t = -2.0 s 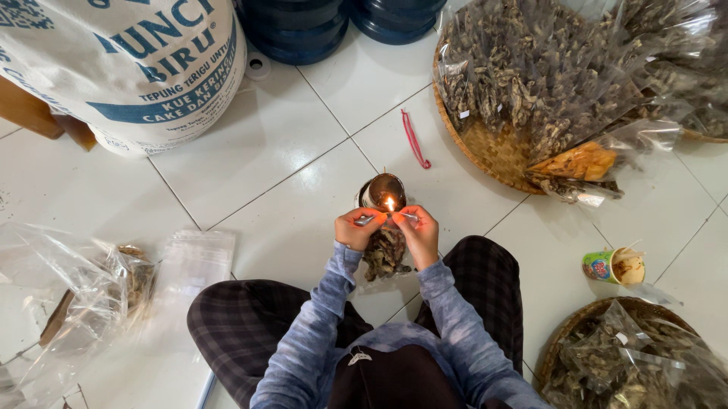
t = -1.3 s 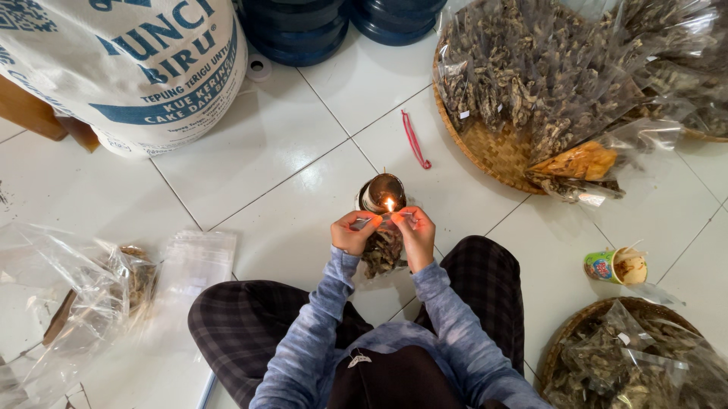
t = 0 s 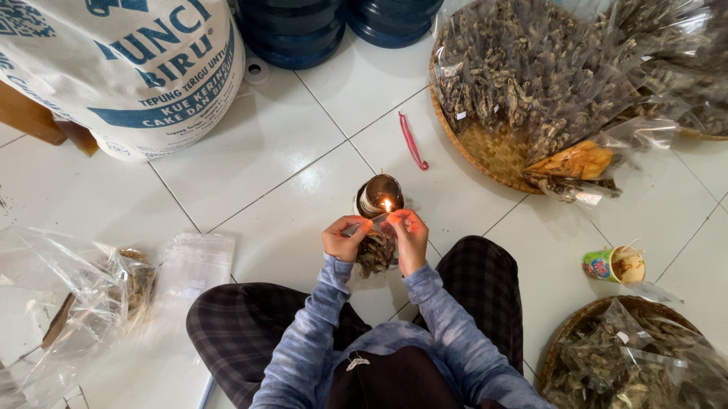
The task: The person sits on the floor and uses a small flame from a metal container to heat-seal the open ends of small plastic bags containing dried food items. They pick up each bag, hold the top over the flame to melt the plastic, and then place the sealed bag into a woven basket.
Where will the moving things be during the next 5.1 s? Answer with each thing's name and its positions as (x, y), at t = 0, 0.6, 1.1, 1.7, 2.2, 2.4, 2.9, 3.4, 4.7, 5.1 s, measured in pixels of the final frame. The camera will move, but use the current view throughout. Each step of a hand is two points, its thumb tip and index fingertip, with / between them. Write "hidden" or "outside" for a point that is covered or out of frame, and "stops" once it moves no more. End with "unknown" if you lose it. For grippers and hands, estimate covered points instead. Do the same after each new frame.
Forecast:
small clear bag of dried food: (375, 248) (373, 248) (370, 247) (368, 248) (382, 246) (388, 244) (390, 244) stops
right hand: (393, 217)/(393, 217) (391, 217)/(391, 216) (389, 218)/(389, 218) (388, 219)/(387, 219) (406, 216)/(404, 217) (413, 215)/(410, 216) (415, 215)/(413, 216) (418, 215)/(416, 216) (426, 215)/(424, 215) (428, 217)/(425, 216)

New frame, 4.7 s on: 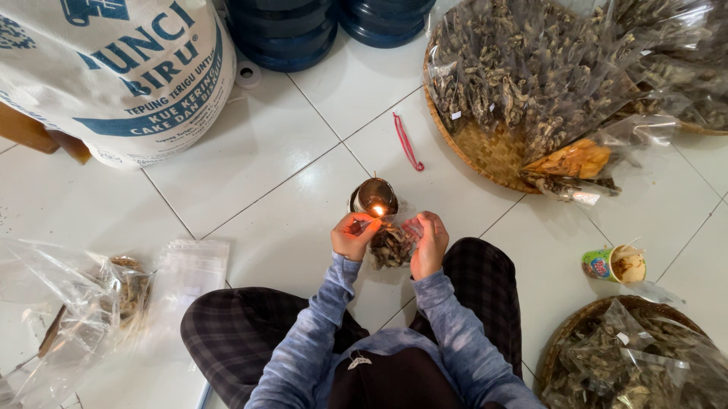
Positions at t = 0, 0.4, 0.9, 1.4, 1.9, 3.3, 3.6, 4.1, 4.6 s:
small clear bag of dried food: (390, 243) (391, 244) (391, 244) (390, 243) (389, 245) (389, 245) (387, 245) (384, 258) (580, 313)
left hand: (376, 224)/(372, 221) (374, 224)/(371, 221) (374, 223)/(370, 220) (375, 224)/(371, 221) (377, 225)/(372, 223) (378, 226)/(376, 223) (382, 233)/(380, 228) (372, 243)/(372, 240) (356, 239)/(362, 241)
right hand: (423, 216)/(420, 216) (425, 218)/(422, 217) (428, 219)/(424, 219) (431, 220)/(426, 220) (431, 222)/(426, 223) (433, 228)/(431, 226) (400, 229)/(407, 221) (422, 252)/(426, 251) (666, 338)/(664, 328)

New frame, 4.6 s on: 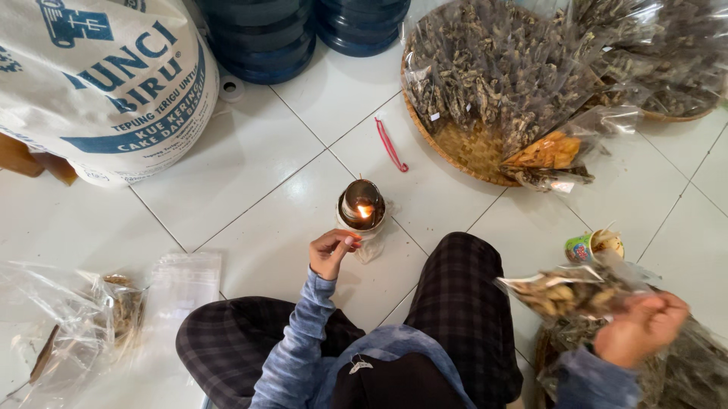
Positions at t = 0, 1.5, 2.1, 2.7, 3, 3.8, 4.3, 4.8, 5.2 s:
small clear bag of dried food: hidden (431, 85) (439, 96) (439, 224) (393, 278) (386, 260) (380, 266) (369, 266) (370, 263)
left hand: (350, 237)/(356, 239) (339, 222)/(346, 233) (339, 225)/(346, 234) (391, 276)/(378, 242) (392, 299)/(396, 253) (394, 300)/(382, 241) (390, 285)/(387, 248) (375, 254)/(368, 243) (376, 256)/(365, 244)
right hand: (649, 308)/(647, 299) (418, 100)/(424, 78) (430, 88)/(435, 89) (485, 181)/(483, 182) (419, 240)/(416, 230) (401, 269)/(393, 229) (400, 249)/(390, 238) (391, 243)/(386, 241) (389, 236)/(379, 243)

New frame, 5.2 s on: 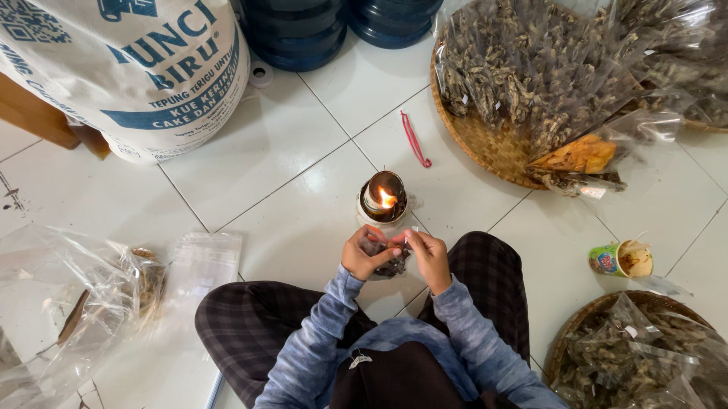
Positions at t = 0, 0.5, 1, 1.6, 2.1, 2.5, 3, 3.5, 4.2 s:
small clear bag of dried food: (388, 257) (392, 248) (386, 238) stops
left hand: (394, 250)/(384, 238) (377, 232)/(383, 228) (368, 229)/(379, 226) (388, 229)/(381, 222) (387, 225)/(385, 221) (386, 219)/(386, 215) (383, 214)/(382, 210) (382, 214)/(381, 211) (377, 216)/(376, 213)
right hand: (409, 232)/(398, 238) (420, 221)/(410, 222) (418, 222)/(410, 218) (416, 222)/(408, 218) (411, 220)/(410, 218) (397, 217)/(398, 216) (397, 212)/(398, 210) stops

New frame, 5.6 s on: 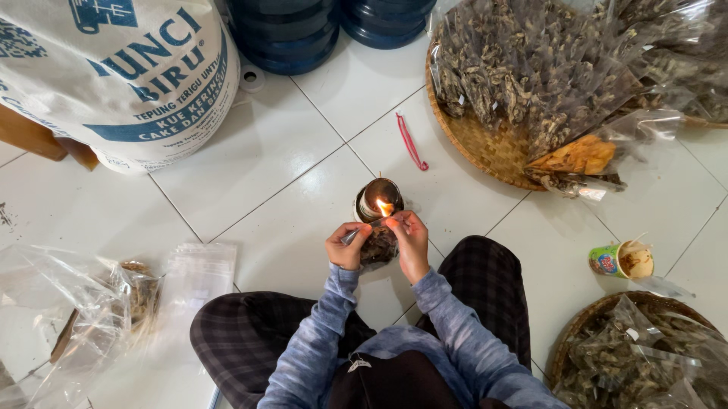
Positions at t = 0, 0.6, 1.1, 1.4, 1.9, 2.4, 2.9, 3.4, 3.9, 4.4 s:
small clear bag of dried food: (379, 244) (375, 245) (374, 245) (373, 246) (372, 246) (381, 244) (392, 240) stops
left hand: (367, 229)/(365, 227) (362, 230)/(361, 228) (358, 230)/(358, 230) (357, 231)/(357, 230) (354, 231)/(355, 231) (369, 226)/(367, 225) (381, 224)/(377, 223) stops
right hand: (391, 220)/(393, 219) (390, 219)/(390, 218) (390, 220)/(390, 218) (389, 220)/(390, 219) (390, 220)/(389, 220) (402, 218)/(403, 217) (416, 217)/(417, 216) (421, 215)/(420, 215) (423, 215)/(424, 214) (428, 216)/(426, 216)

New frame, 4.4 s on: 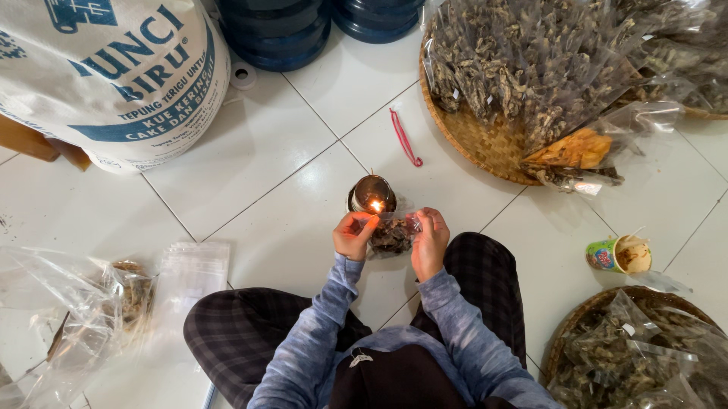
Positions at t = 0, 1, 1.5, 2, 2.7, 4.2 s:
small clear bag of dried food: (390, 234) (395, 234) (395, 236) (394, 237) (395, 238) (389, 255)
right hand: (422, 212)/(420, 212) (430, 214)/(427, 214) (433, 216)/(431, 216) (436, 220)/(433, 220) (437, 224)/(434, 224) (430, 249)/(429, 248)

